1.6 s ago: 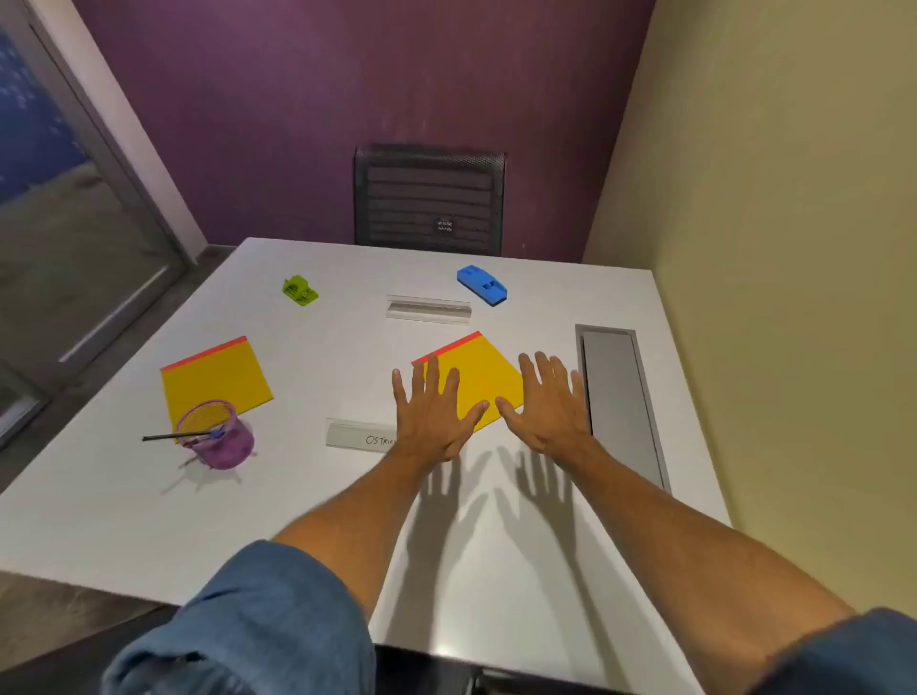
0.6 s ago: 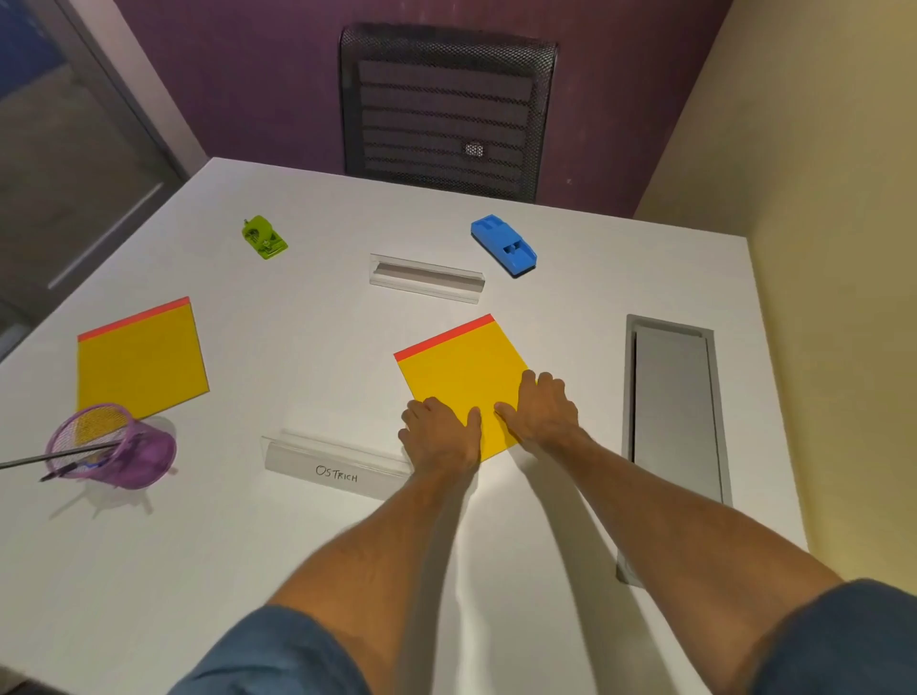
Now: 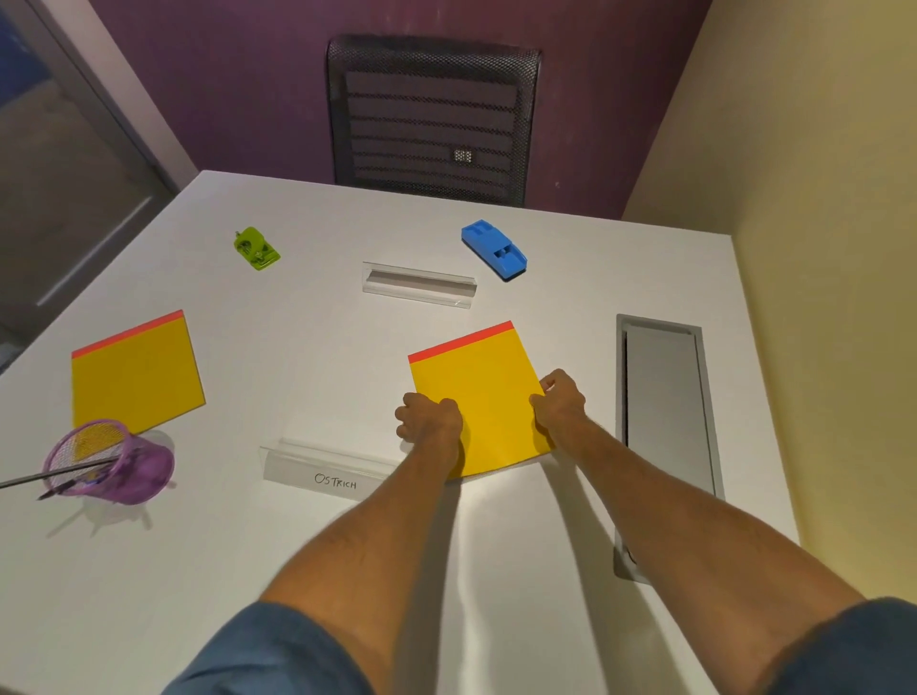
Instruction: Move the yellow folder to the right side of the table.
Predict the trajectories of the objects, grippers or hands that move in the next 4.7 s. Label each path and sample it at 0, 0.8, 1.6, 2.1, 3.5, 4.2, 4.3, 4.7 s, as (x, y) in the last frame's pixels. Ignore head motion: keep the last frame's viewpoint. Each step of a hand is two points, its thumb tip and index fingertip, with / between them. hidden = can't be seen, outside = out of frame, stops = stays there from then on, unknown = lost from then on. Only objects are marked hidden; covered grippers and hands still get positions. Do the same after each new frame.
yellow folder with red strip: (480, 400) (597, 490) (733, 594) (737, 590) (714, 598) stops
left hand: (439, 406)/(418, 405) (527, 492)/(521, 467) (643, 573)/(666, 578) (708, 613)/(680, 564) (280, 634)/(244, 530) outside outside outside
right hand: (539, 397)/(542, 389) (673, 523)/(672, 504) (818, 654)/(835, 608) (747, 651)/(779, 584) (312, 621)/(362, 514) outside outside outside

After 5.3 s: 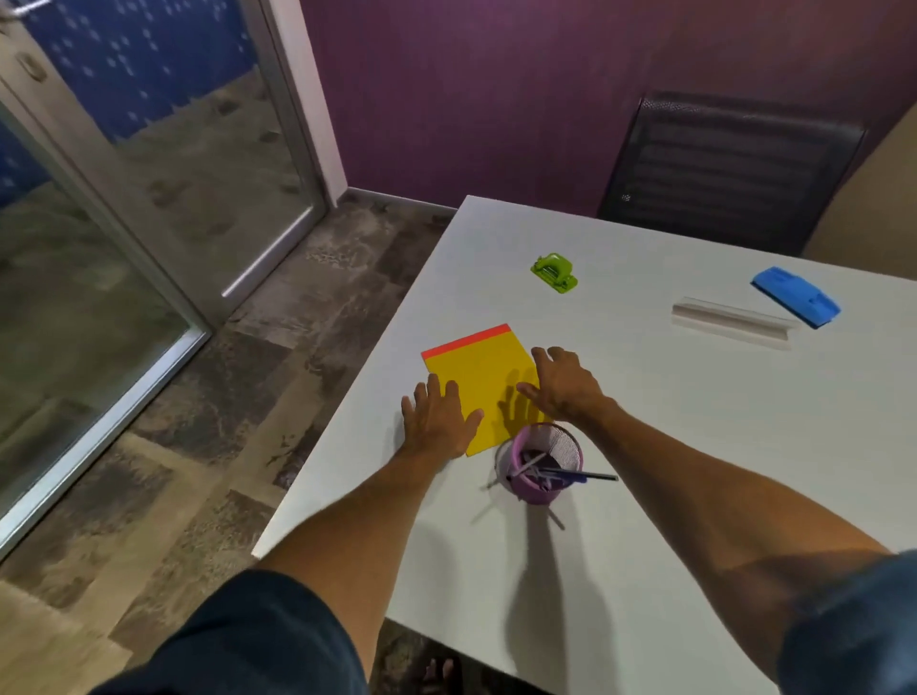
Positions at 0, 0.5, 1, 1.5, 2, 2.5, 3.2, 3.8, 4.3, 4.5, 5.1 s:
yellow folder with red strip: (484, 387) (487, 389) (493, 387) (485, 343) (524, 328) (687, 439) outside outside outside outside outside
left hand: (479, 408)/(448, 379) (484, 398)/(446, 381) (466, 386)/(447, 370) (439, 356)/(425, 330) (449, 355)/(445, 323) (584, 473)/(584, 413) outside outside outside outside outside
right hand: (520, 384)/(538, 352) (533, 400)/(539, 364) (525, 386)/(548, 376) (535, 352)/(533, 333) (596, 339)/(600, 322) (830, 512)/(828, 472) outside outside outside outside outside

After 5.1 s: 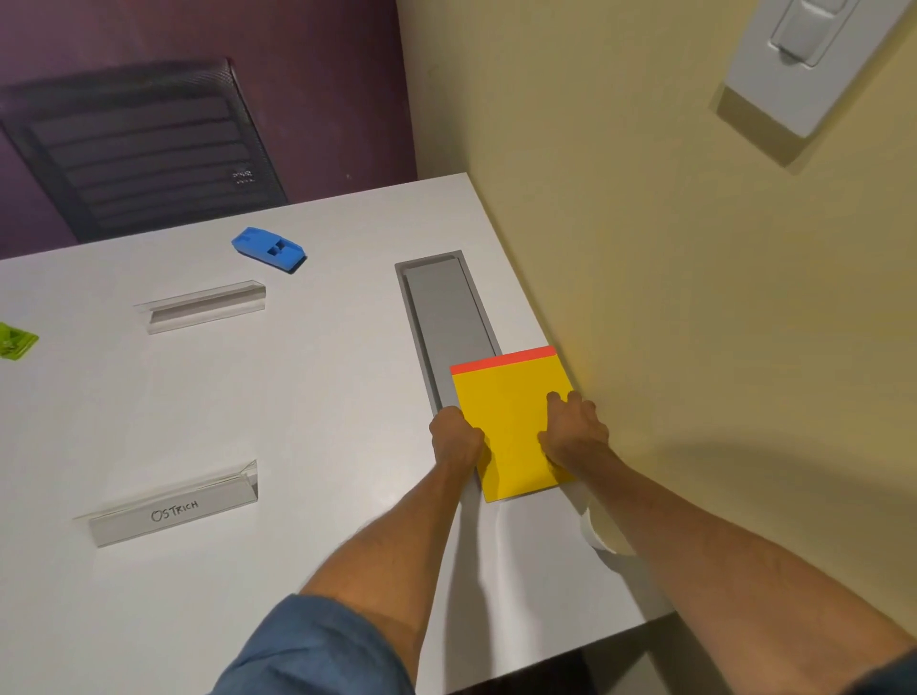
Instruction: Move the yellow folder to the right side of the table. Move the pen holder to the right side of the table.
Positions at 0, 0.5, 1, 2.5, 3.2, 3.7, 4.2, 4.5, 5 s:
purple mesh pen holder: outside outside outside outside outside outside (47, 536) (237, 482) (429, 392)
left hand: (468, 430)/(469, 427) (468, 431)/(474, 435) (452, 423)/(438, 395) outside outside outside outside (82, 564)/(66, 505) (358, 438)/(332, 400)
right hand: (547, 428)/(554, 401) (537, 437)/(545, 409) (480, 415)/(506, 378) outside outside outside outside (178, 521)/(180, 438) (407, 408)/(396, 354)

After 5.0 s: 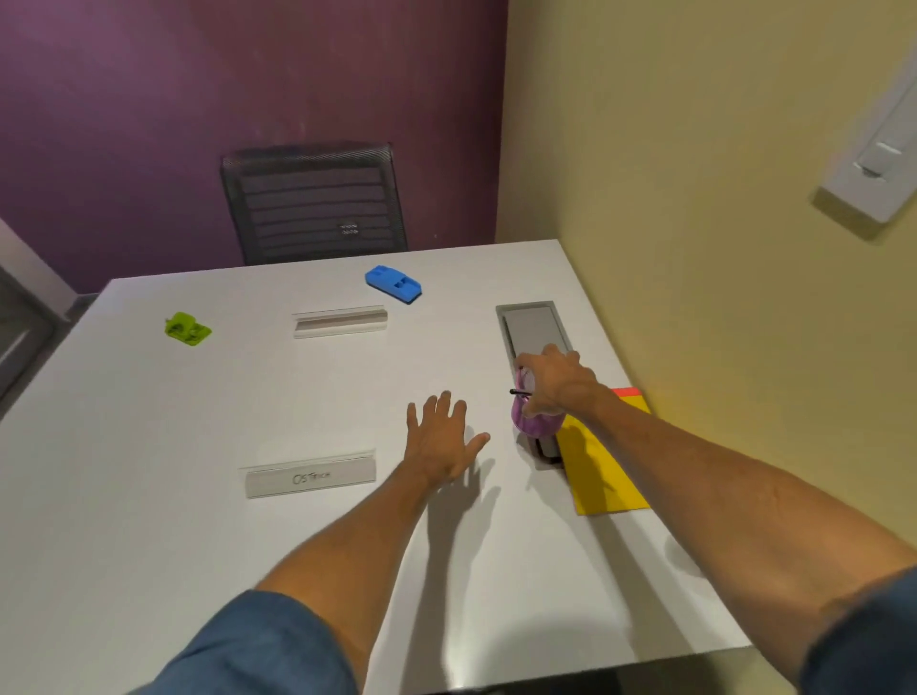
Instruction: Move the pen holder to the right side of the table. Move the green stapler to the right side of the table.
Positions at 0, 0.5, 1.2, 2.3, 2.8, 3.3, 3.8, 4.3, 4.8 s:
purple mesh pen holder: (537, 406) (583, 359) (606, 359) (608, 359) (611, 360) (611, 360) (611, 360) hidden hidden
left hand: (483, 430)/(459, 400) (525, 410)/(504, 386) (525, 409)/(514, 383) (526, 410)/(514, 383) (521, 384)/(503, 359) (448, 363)/(424, 330) (167, 472)/(144, 414) outside outside
right hand: (524, 413)/(516, 370) (572, 365)/(565, 327) (601, 365)/(589, 334) (599, 375)/(590, 329) (561, 347)/(576, 298) (478, 346)/(509, 303) (188, 459)/(256, 382) outside outside

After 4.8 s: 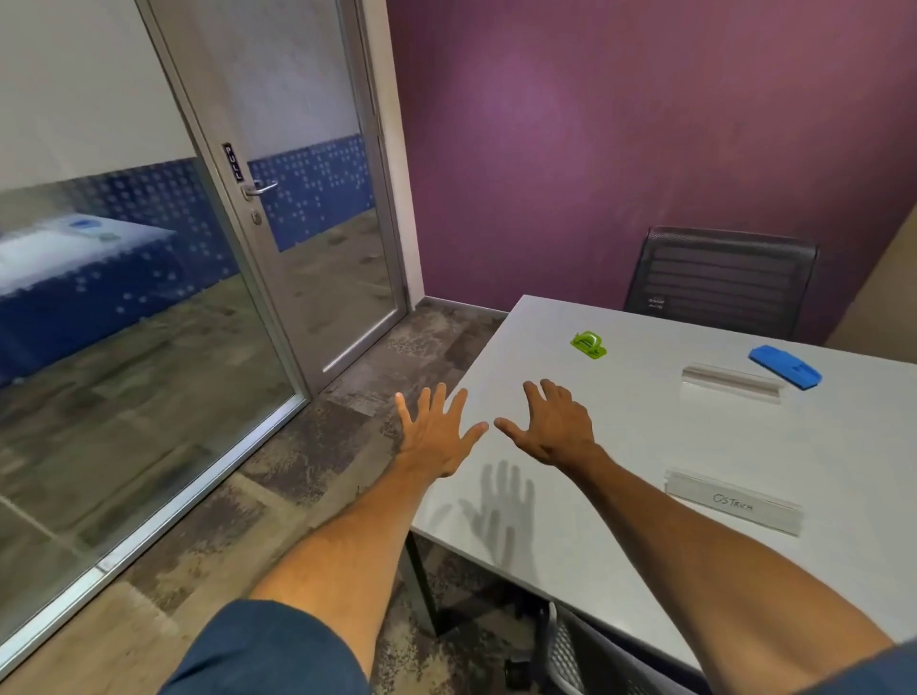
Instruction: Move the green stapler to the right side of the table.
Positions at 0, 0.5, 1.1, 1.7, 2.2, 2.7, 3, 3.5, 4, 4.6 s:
green stapler: (589, 344) (589, 344) (589, 344) (589, 344) (583, 342) (585, 348) (587, 353) (590, 363) (602, 387) (712, 487)
left hand: (483, 419)/(460, 385) (492, 380)/(479, 358) (522, 369)/(515, 354) (543, 364)/(542, 349) (544, 368)/(542, 353) (544, 369)/(541, 355) (544, 369)/(542, 351) (547, 361)/(539, 351) (565, 377)/(553, 360) (640, 470)/(624, 434)
right hand: (497, 417)/(527, 384) (507, 380)/(536, 359) (533, 371)/(557, 354) (564, 347)/(580, 334) (575, 344)/(580, 324) (580, 348)/(585, 338) (584, 344)/(590, 339) (586, 350)/(593, 345) (600, 378)/(608, 371) (716, 474)/(730, 468)

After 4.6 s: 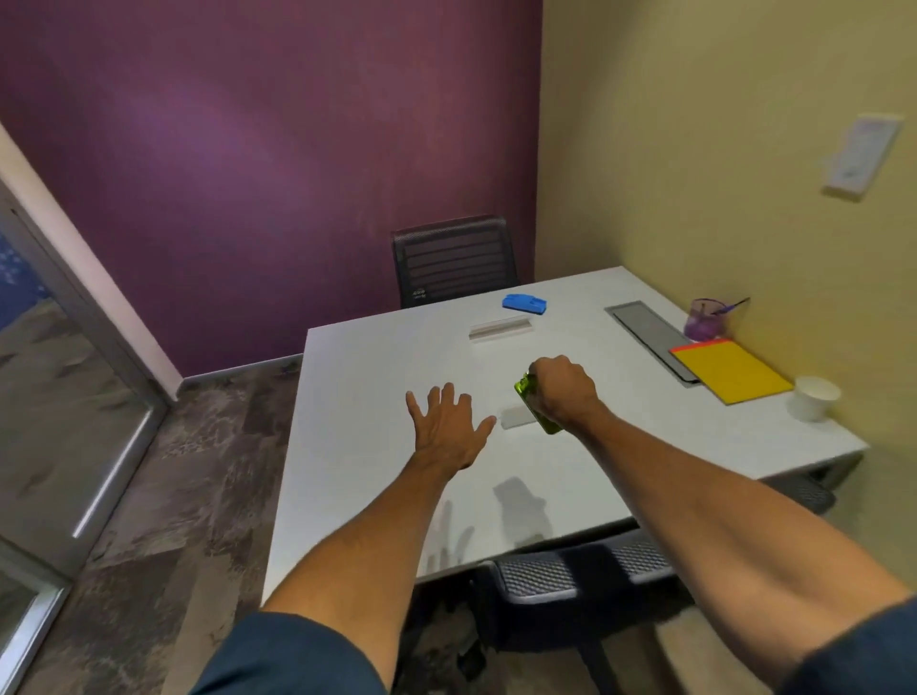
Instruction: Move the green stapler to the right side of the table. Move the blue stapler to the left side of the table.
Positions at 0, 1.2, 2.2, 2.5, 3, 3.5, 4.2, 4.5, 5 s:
green stapler: (534, 400) (807, 334) (718, 272) (691, 276) (674, 297) (673, 312) (674, 313) (681, 309) (681, 309)
left hand: (490, 414)/(465, 396) (754, 349)/(713, 339) (683, 306)/(659, 301) (667, 317)/(646, 312) (664, 331)/(641, 322) (664, 330)/(642, 321) (663, 333)/(641, 323) (662, 332)/(639, 324) (665, 297)/(641, 291)
right hand: (534, 388)/(539, 380) (810, 328)/(800, 319) (715, 268)/(713, 265) (686, 272)/(685, 270) (672, 292)/(671, 288) (670, 306)/(670, 303) (669, 309)/(672, 303) (668, 280)/(671, 276) (666, 284)/(665, 271)

